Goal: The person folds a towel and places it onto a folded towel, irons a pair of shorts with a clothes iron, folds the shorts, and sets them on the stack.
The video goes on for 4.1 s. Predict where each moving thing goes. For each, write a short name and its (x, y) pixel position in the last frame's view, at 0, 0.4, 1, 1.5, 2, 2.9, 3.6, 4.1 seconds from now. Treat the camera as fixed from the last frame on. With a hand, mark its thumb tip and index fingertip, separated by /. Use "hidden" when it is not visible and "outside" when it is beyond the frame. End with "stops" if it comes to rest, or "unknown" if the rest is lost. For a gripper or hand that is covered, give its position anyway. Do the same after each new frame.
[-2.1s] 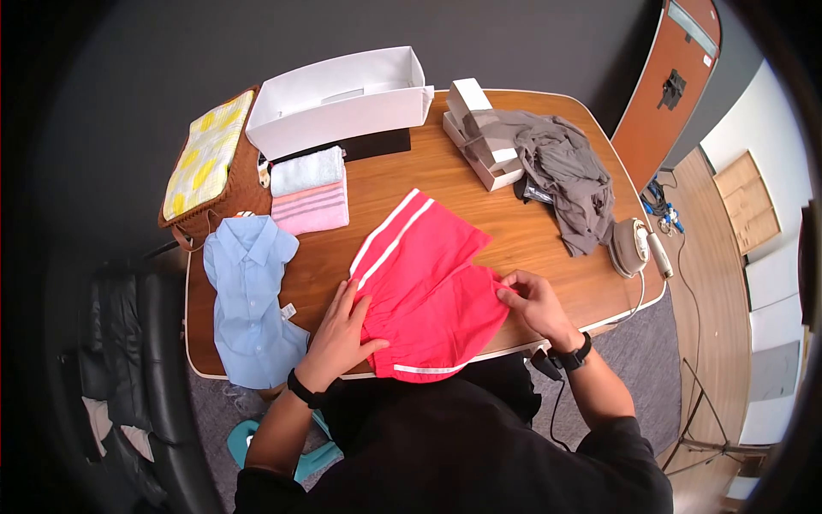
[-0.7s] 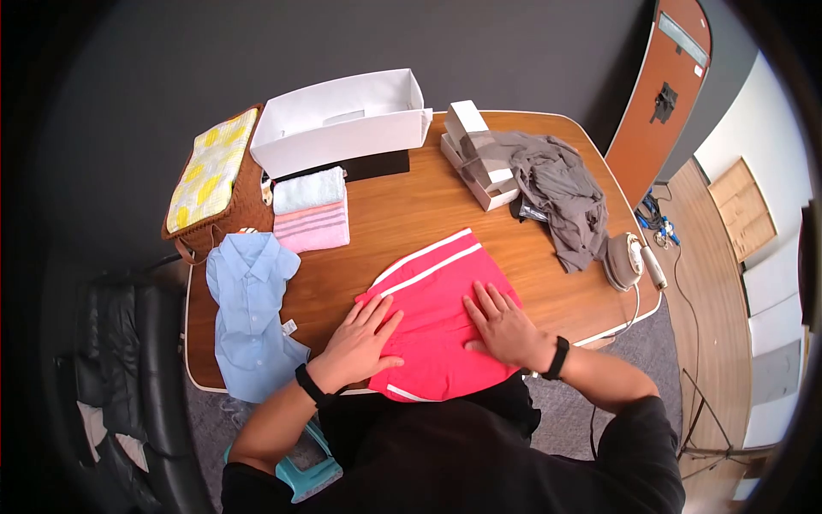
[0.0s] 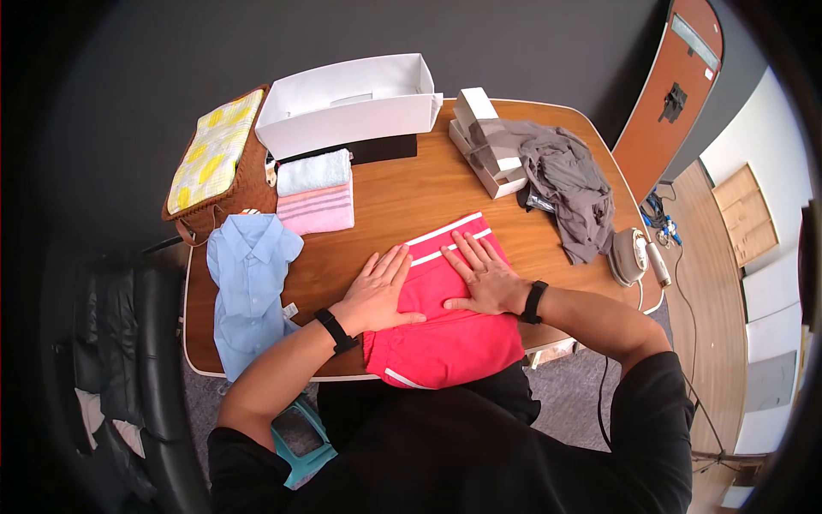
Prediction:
red shorts with white stripes: (441, 312) (443, 312) (447, 315) (453, 312) (450, 314) (437, 337) (444, 321) (444, 318)
small clothes iron: (633, 257) (633, 257) (633, 257) (633, 257) (649, 240) (420, 296) (474, 262) (479, 266)
left hand: (422, 320)/(405, 255) (428, 324)/(432, 265) (414, 359)/(425, 302) (412, 359)/(415, 303) (405, 344)/(405, 300) (401, 351)/(408, 318) stops
right hand: (444, 308)/(445, 246) (458, 309)/(455, 244) (491, 313)/(495, 254) (636, 233)/(653, 207) (668, 244)/(672, 250) (435, 306)/(438, 287) (491, 263)/(493, 247) (498, 275)/(499, 255)

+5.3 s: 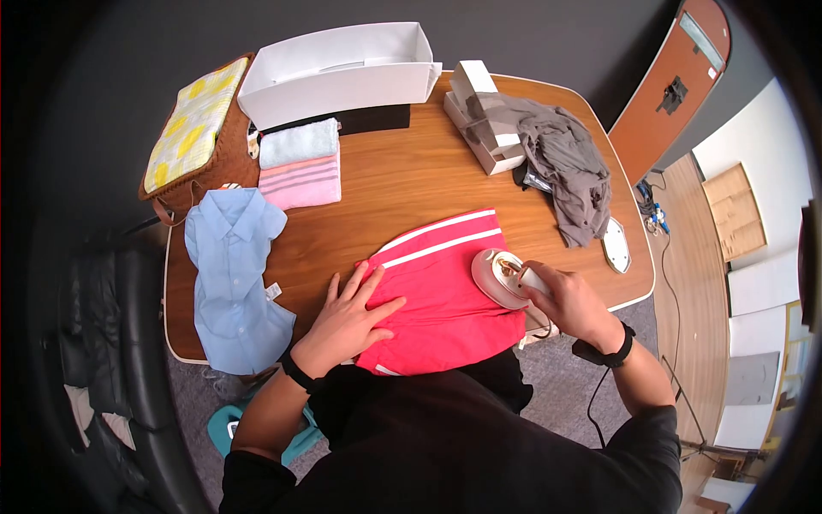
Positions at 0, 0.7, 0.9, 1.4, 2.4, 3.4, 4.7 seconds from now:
red shorts with white stripes: (439, 298) (436, 263) (436, 250) (438, 249) (434, 251) (431, 234) (430, 241)
small clothes iron: (503, 276) (565, 249) (583, 249) (628, 241) (606, 271) stops
left hand: (389, 337)/(402, 302) (381, 284)/(394, 244) (379, 276)/(394, 234) (382, 330)/(389, 287) (380, 329)/(385, 286) (418, 325)/(410, 264) (412, 362)/(408, 302)
right hand: (531, 289)/(529, 266) (580, 255)/(582, 243) (604, 255)/(602, 248) (645, 234)/(641, 237) (623, 272)/(622, 268) (426, 334)/(442, 268) (595, 269)/(616, 239)

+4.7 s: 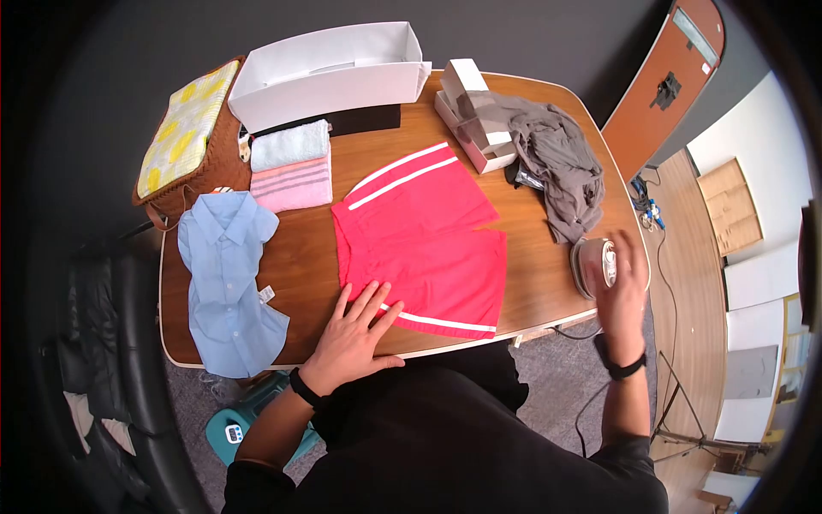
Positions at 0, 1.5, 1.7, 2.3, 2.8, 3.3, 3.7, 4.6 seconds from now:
small clothes iron: (596, 267) (453, 268) (477, 261) (457, 279) (473, 304) (571, 278) (600, 265) (600, 269)
left hand: (406, 362)/(401, 303) (402, 360)/(389, 308) (402, 360)/(387, 308) (401, 360)/(393, 310) (401, 360)/(394, 309) (400, 360)/(393, 311) (402, 359)/(394, 311) (392, 353)/(376, 292)
right hand: (589, 267)/(609, 236) (473, 283)/(476, 258) (498, 273)/(501, 255) (487, 298)/(491, 273) (500, 325)/(500, 296) (593, 292)/(600, 277) (622, 265)/(624, 262) (484, 348)/(475, 314)

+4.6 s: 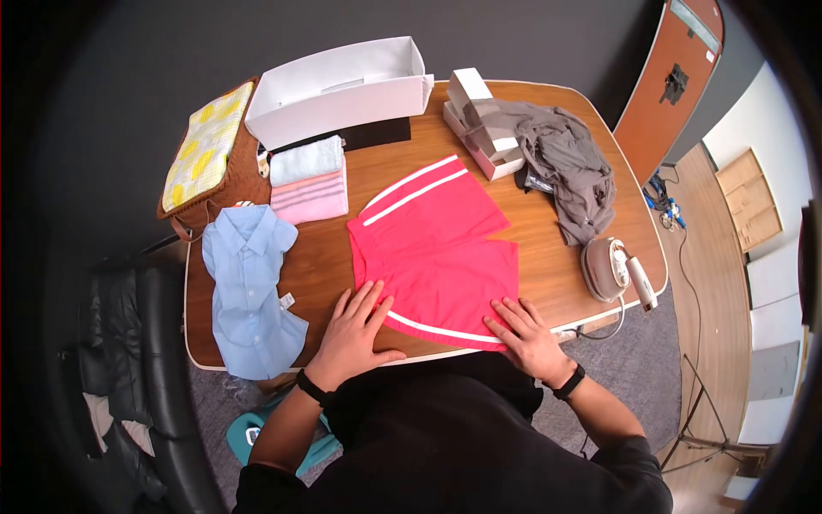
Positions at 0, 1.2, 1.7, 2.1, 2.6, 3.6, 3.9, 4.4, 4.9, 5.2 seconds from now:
red shorts with white stripes: (434, 253) (416, 285) (424, 292) (426, 292) (417, 285) (417, 280) (426, 309) stops
left hand: (405, 357)/(390, 297) (363, 324)/(345, 294) (360, 323)/(344, 302) (365, 331)/(346, 303) (347, 331)/(338, 305) (367, 371)/(373, 330) (370, 372)/(373, 356) (359, 327)/(353, 325) (362, 333)/(346, 338) (358, 336)/(343, 336)
right hand: (497, 352)/(486, 318) (440, 217)/(447, 218) (459, 252)/(473, 238) (487, 281)/(497, 262) (503, 260)/(504, 258) (496, 358)/(474, 332) (508, 358)/(504, 345) (449, 250)/(459, 251) (448, 250)/(470, 259) (450, 250)/(470, 247)

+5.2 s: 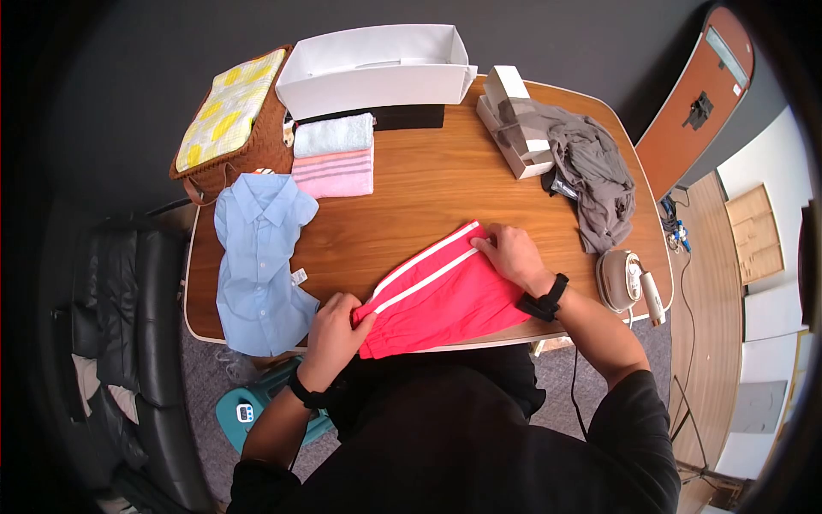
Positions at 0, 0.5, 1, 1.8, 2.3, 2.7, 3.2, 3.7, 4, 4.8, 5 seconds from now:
red shorts with white stripes: (443, 298) (443, 295) (453, 277) (446, 287) (445, 281) (445, 276) stops
left hand: (372, 320)/(356, 318) (411, 357)/(395, 294) (429, 369)/(441, 309) (402, 350)/(404, 320) (415, 331)/(406, 314) (415, 314)/(402, 311) (409, 311)/(396, 307) (404, 306)/(400, 304) (404, 306)/(400, 304) (421, 303)/(405, 303) (415, 303)/(408, 297)
right hand: (473, 242)/(491, 242) (475, 352)/(480, 293) (470, 372)/(475, 313) (508, 353)/(502, 330) (510, 306)/(511, 301) (505, 282)/(509, 276) (502, 279)/(512, 273) (510, 290)/(519, 285) (509, 317)/(512, 290) (474, 332)/(498, 293) (460, 329)/(496, 286)

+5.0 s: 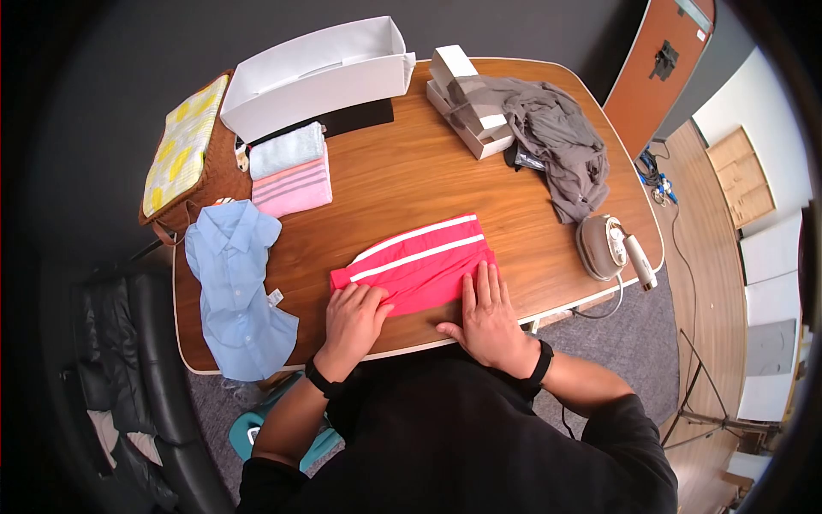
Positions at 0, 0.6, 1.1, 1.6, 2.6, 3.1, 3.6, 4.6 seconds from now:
left hand: (390, 305)/(381, 301) (423, 346)/(429, 304) (418, 363)/(436, 331) (422, 351)/(431, 327) (424, 303)/(411, 282) (421, 298)/(411, 285) (423, 330)/(417, 298) (412, 307)/(402, 298)
right hand: (439, 324)/(470, 274) (441, 235)/(449, 201) (441, 253)/(438, 247) (449, 280)/(447, 275) (449, 299)/(453, 280) (450, 296)/(447, 275) (447, 323)/(448, 280) (444, 296)/(450, 290)

